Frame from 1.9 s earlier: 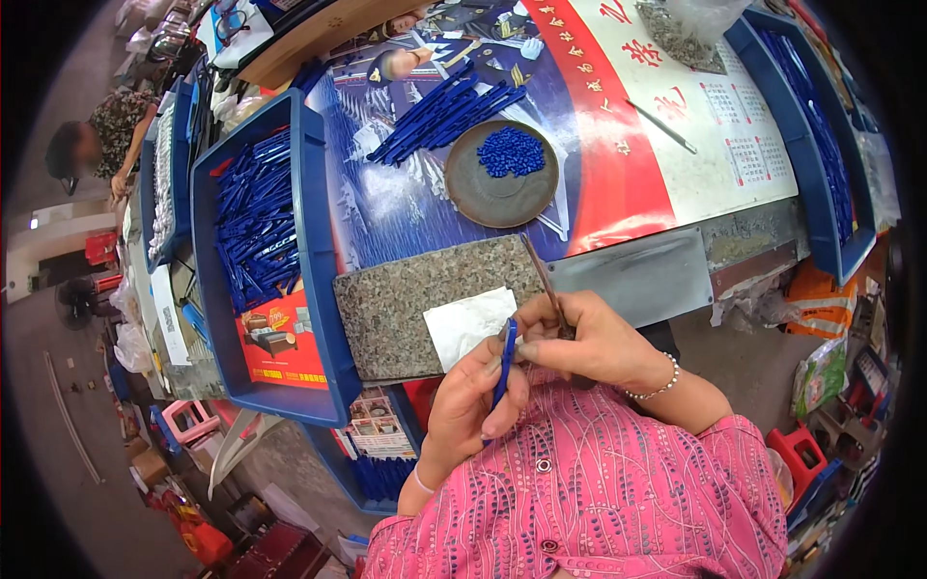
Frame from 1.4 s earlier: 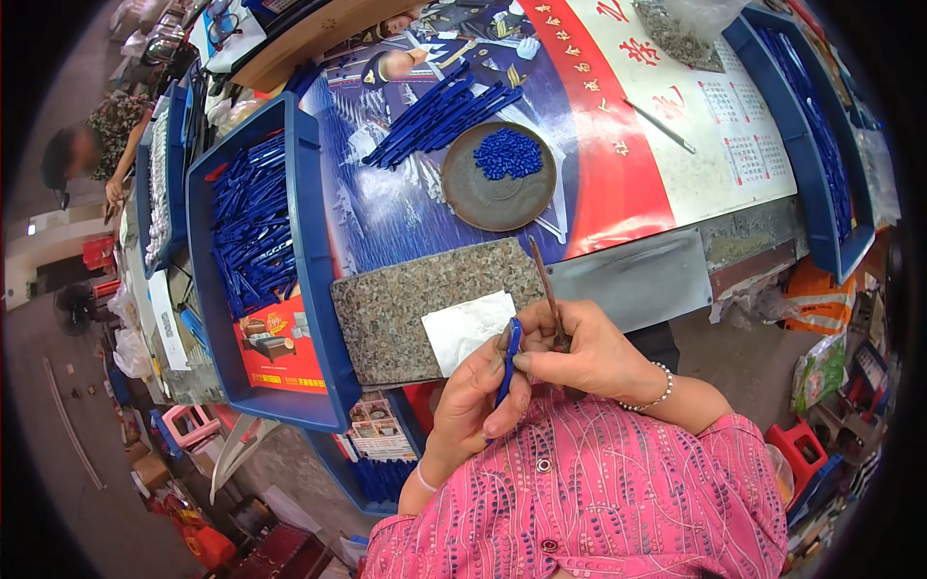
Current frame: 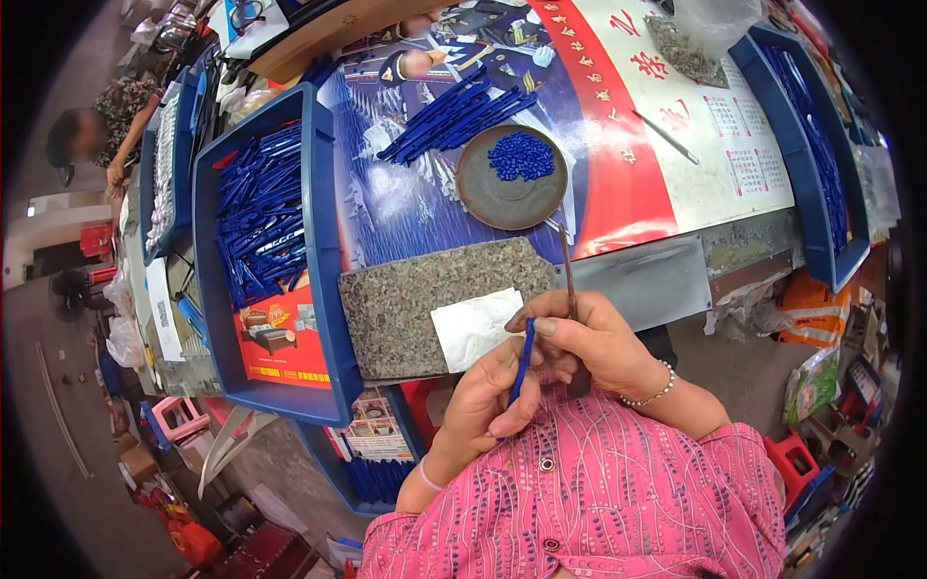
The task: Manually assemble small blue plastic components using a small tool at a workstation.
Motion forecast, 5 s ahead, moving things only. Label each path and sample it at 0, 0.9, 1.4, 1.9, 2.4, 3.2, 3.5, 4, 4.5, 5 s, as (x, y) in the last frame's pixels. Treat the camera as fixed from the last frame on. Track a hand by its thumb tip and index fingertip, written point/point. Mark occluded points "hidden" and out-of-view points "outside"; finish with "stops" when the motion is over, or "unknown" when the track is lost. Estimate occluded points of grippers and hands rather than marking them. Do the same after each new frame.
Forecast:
blue plastic stick piece: (520, 371) (525, 362) (495, 390) (497, 391) (499, 385) (503, 379) (507, 368) (509, 365) (504, 368) (474, 401)
dark-handled screwdriver: (572, 305) (561, 307) (547, 323) (544, 331) (544, 323) (575, 325) (524, 390) (521, 385) (541, 354) (531, 324)
left hand: (503, 354)/(531, 358) (525, 372)/(533, 363) (486, 362)/(516, 355) (485, 366)/(513, 362) (495, 364)/(513, 380) (506, 382)/(515, 379) (508, 374)/(520, 376) (510, 372)/(524, 381) (505, 370)/(519, 380) (461, 390)/(501, 377)
right hand: (540, 325)/(518, 325) (525, 328)/(521, 330) (516, 359)/(503, 338) (509, 368)/(504, 355) (515, 358)/(504, 340) (537, 314)/(532, 334) (513, 386)/(511, 363) (508, 393)/(494, 378) (513, 357)/(512, 349) (497, 355)/(484, 355)

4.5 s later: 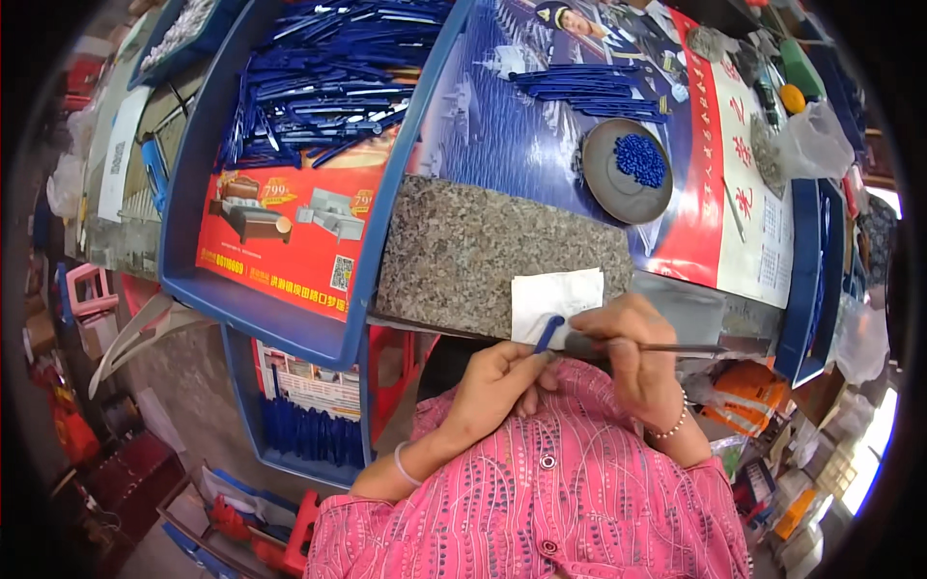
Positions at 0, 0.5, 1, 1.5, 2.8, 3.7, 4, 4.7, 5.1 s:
blue plastic stick piece: (539, 349) (553, 379) (585, 366) (594, 357) (567, 361) (594, 350) (595, 347) (586, 337) (582, 335)
dark-handled screwdriver: (637, 347) (636, 315) (642, 302) (642, 293) (634, 298) (683, 203) stops
slim metal tweezers: (733, 208) (733, 208) (733, 208) (733, 208) (733, 208) (733, 208) (742, 208) (746, 296) (693, 328)
left hand: (542, 352)/(548, 366) (543, 363)/(572, 359) (581, 363)/(581, 344) (582, 359)/(585, 345) (566, 338)/(596, 327) (593, 323)/(623, 323) (591, 320)/(624, 321) (582, 311)/(615, 310) (582, 305)/(610, 309)
right hand: (599, 342)/(592, 333) (607, 336)/(581, 331) (618, 325)/(601, 323) (620, 317)/(607, 320) (616, 339)/(588, 307) (735, 225)/(741, 202) (743, 219)/(745, 197) (739, 298)/(721, 289) (652, 336)/(671, 317)

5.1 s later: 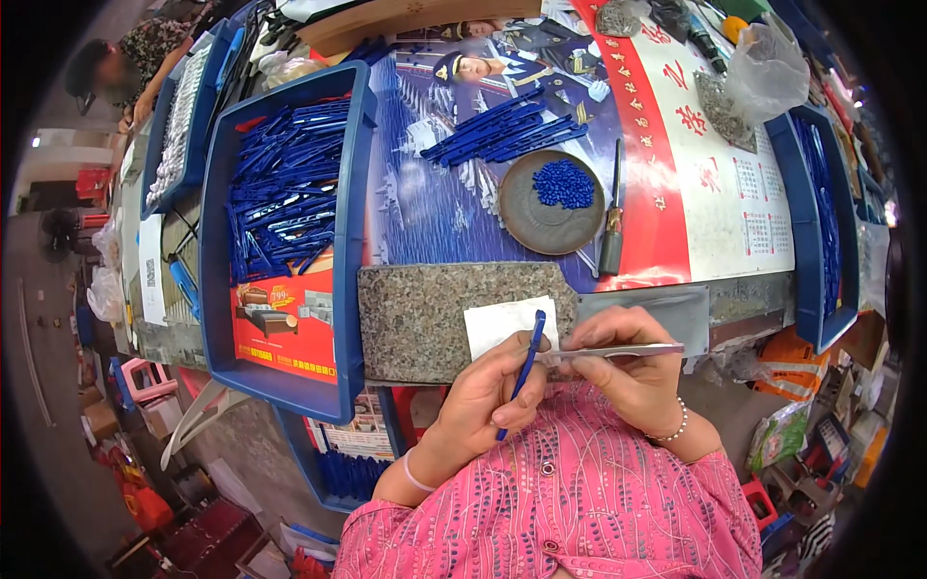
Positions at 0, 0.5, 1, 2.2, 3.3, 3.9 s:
blue plastic stick piece: (523, 372) (525, 373) (526, 372) (529, 375) (535, 371) (522, 392)
slim metal tweezers: (614, 352) (609, 352) (609, 353) (608, 380) (594, 403) (612, 396)
left hand: (519, 346)/(547, 344) (523, 347)/(546, 345) (523, 347)/(549, 344) (521, 351)/(539, 354) (536, 379)/(543, 363) (515, 364)/(543, 365)
right hand: (577, 365)/(595, 344) (566, 361)/(581, 347) (564, 362)/(580, 347) (552, 371)/(580, 359) (590, 366)/(607, 355) (568, 380)/(584, 368)

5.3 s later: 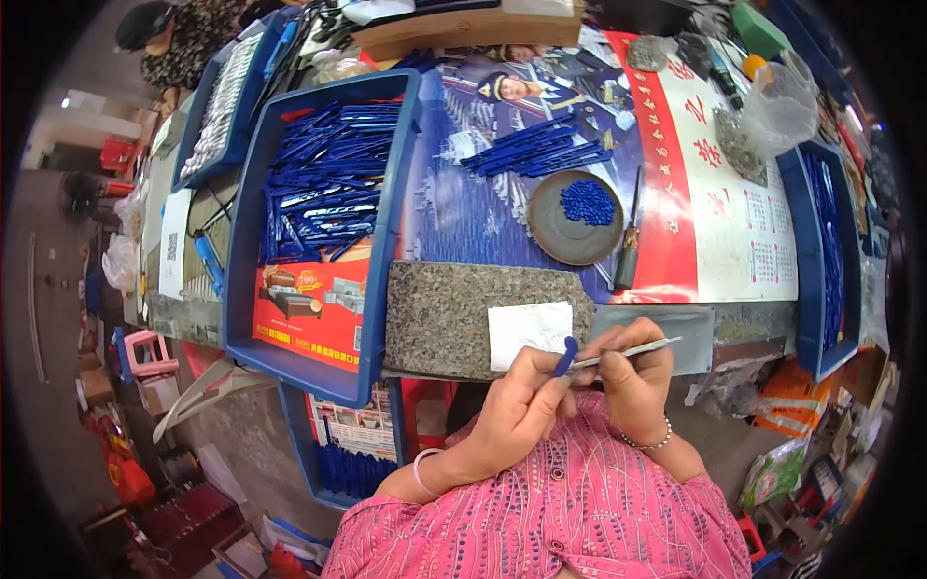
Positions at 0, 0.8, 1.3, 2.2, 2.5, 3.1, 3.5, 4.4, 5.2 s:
blue plastic stick piece: (559, 371) (546, 387) (536, 388) (538, 386) (535, 385) (535, 381) (538, 384) (556, 391) (536, 374)
slim metal tweezers: (627, 352) (615, 359) (633, 357) (618, 388) (607, 394) (624, 387) (630, 352) (607, 346) (701, 245)
left hand: (560, 379)/(562, 368) (549, 394)/(545, 377) (546, 394)/(546, 368) (543, 394)/(538, 370) (541, 392)/(538, 368) (536, 392)/(535, 365) (545, 390)/(539, 368) (559, 394)/(562, 388) (535, 382)/(545, 370)
right hand: (603, 359)/(616, 351) (583, 363)/(574, 352) (600, 358)/(599, 349) (577, 385)/(587, 377) (567, 388)/(577, 377) (579, 382)/(587, 371) (594, 359)/(591, 330) (580, 357)/(574, 350) (699, 247)/(707, 225)

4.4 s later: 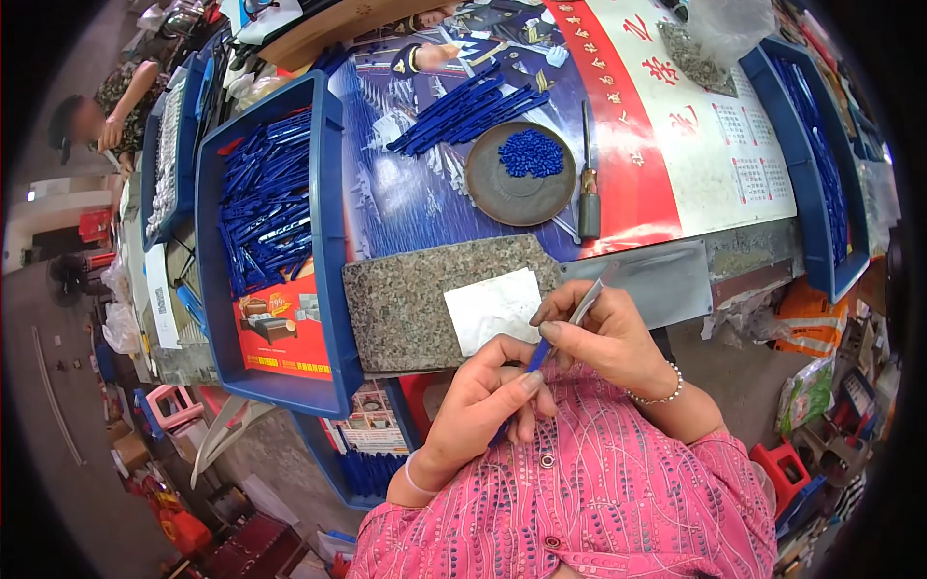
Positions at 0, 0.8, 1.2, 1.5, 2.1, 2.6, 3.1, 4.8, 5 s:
blue plastic stick piece: (530, 372) (506, 356) (498, 348) (494, 346) (498, 360) (500, 365) (505, 362) (506, 383) (510, 380)
dark-handled screwdriver: (588, 174) (588, 174) (587, 186) (594, 179) (584, 293) (538, 292) (526, 391) (539, 304) (542, 298)
slim metal tweezers: (581, 311) (675, 174) stops
left hand: (534, 375)/(538, 366) (506, 366)/(516, 349) (496, 362)/(500, 334) (492, 358)/(500, 341) (500, 369)/(517, 368) (501, 373)/(519, 373) (505, 367)/(520, 371) (499, 386)/(512, 368) (503, 386)/(513, 368)
right hand: (549, 330)/(542, 323) (674, 177)/(678, 150) (600, 194)/(594, 176) (598, 186)/(606, 168) (582, 276)/(583, 265) (519, 278)/(514, 284) (510, 374)/(502, 369) (506, 335)/(521, 347) (508, 336)/(526, 345)

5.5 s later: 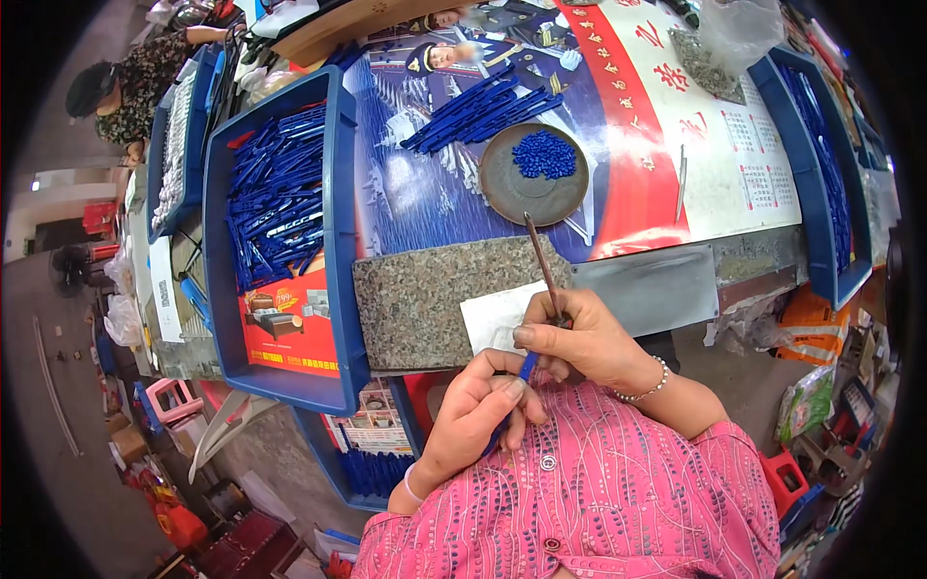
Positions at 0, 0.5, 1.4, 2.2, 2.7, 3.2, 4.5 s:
blue plastic stick piece: (521, 379) (510, 393) (523, 380) (520, 366) (529, 337) (517, 342) (516, 351)
dark-handled screwdriver: (553, 295) (548, 295) (548, 296) (555, 284) (579, 267) (563, 265) (556, 271)
left hand: (513, 382)/(526, 369) (510, 374)/(540, 375) (522, 390)/(526, 378) (531, 374)/(519, 360) (531, 359)/(516, 355) (520, 355)/(511, 341) (511, 354)/(520, 346)
right hand: (519, 332)/(536, 343) (514, 326)/(530, 339) (517, 336)/(527, 343) (524, 321)/(530, 328) (546, 299)/(540, 308) (529, 299)/(532, 304) (523, 305)/(531, 311)

